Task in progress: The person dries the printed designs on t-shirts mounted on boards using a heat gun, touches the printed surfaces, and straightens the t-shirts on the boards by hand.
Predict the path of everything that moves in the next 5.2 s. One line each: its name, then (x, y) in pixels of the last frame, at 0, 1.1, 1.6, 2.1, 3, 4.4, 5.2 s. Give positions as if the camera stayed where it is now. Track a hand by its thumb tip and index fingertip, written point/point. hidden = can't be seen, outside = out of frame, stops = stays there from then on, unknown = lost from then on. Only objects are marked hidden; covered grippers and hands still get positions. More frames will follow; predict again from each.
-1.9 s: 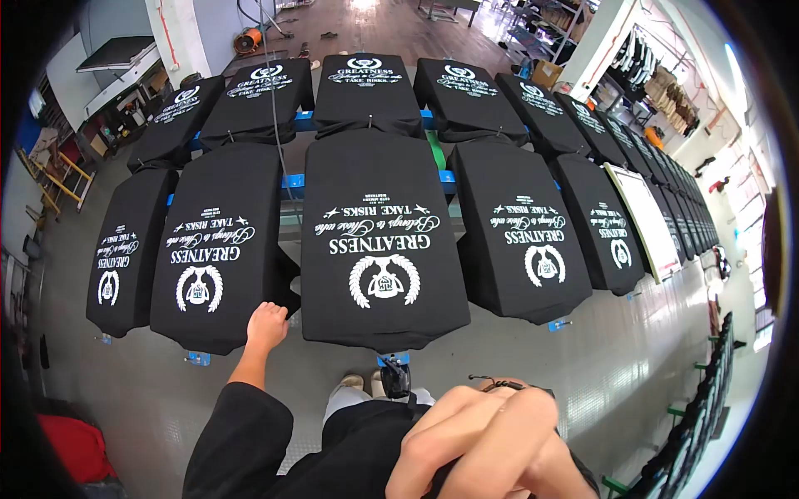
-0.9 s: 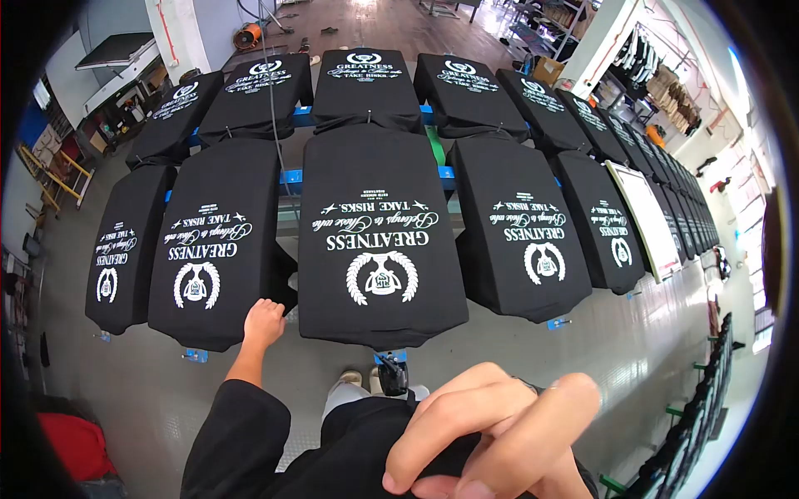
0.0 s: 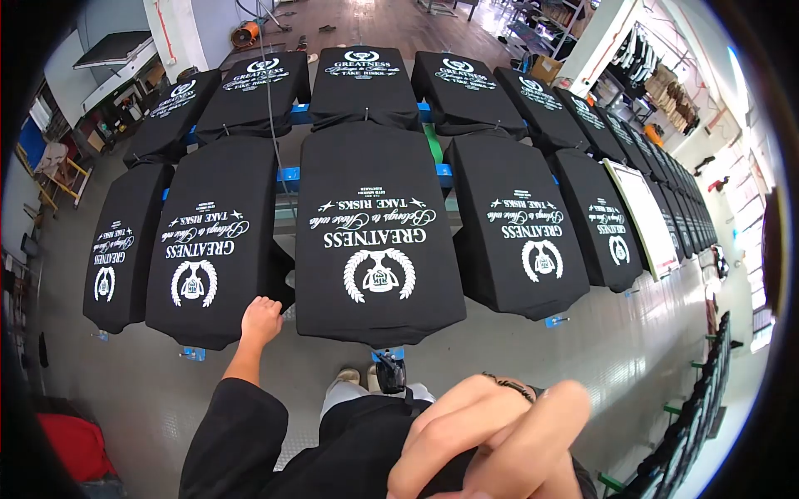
right hand: outside (411, 485)/(498, 461) outside (437, 470)/(565, 416) (448, 460)/(543, 464) (470, 282)/(469, 287) (469, 282)/(468, 291)

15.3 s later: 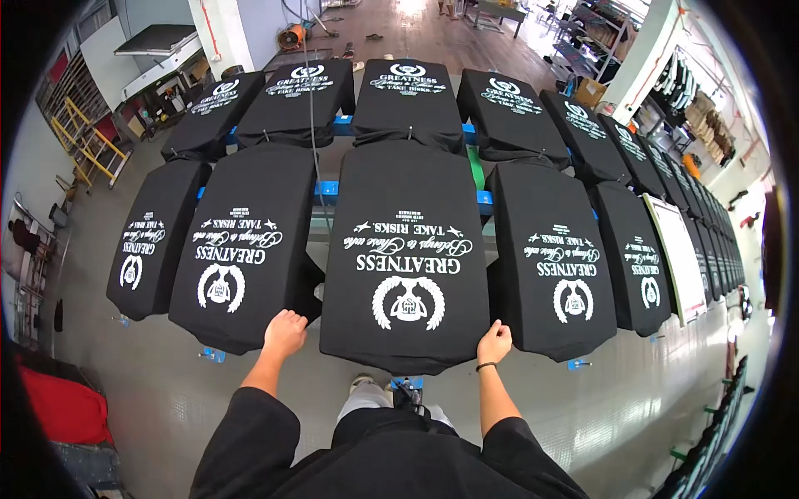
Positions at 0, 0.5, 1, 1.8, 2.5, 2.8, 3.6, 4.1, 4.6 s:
right hand: (499, 318)/(494, 333) (499, 319)/(494, 333) (499, 319)/(493, 333) (500, 316)/(493, 332) (487, 313)/(491, 330) (487, 315)/(500, 315) (483, 318)/(491, 315) (478, 320)/(502, 308) (490, 318)/(499, 310)

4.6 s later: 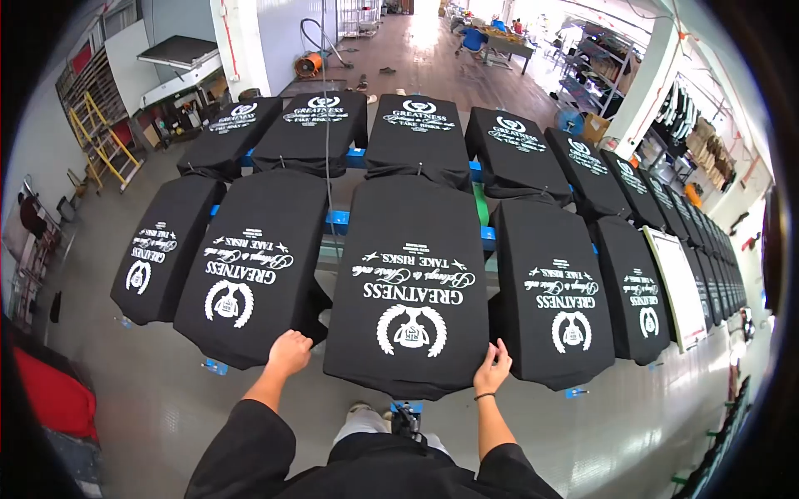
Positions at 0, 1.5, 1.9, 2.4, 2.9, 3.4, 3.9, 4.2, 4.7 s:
right hand: (490, 347)/(499, 340) (479, 349)/(495, 340) (477, 349)/(502, 337) stops

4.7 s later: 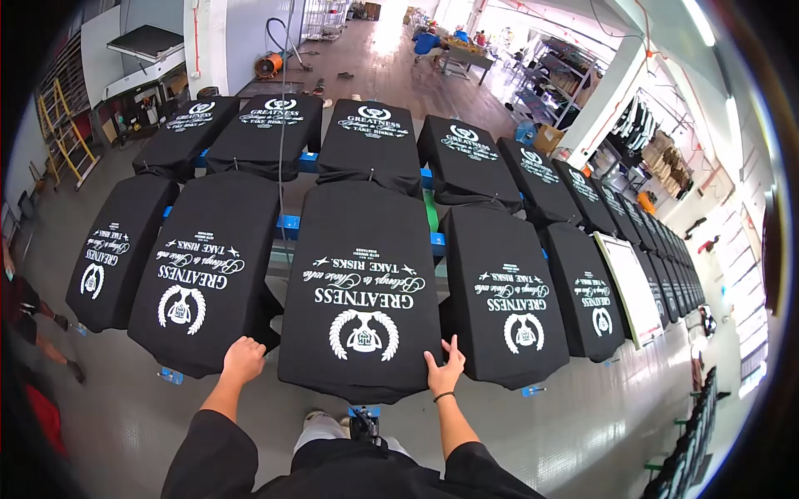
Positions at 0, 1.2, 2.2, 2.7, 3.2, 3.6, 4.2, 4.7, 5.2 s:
right hand: (425, 353)/(456, 336) (432, 352)/(457, 338) (429, 351)/(459, 336) (430, 354)/(445, 341) (423, 354)/(453, 335) (428, 352)/(453, 335) (427, 350)/(445, 335) (435, 342)/(442, 348) (435, 341)/(445, 349)

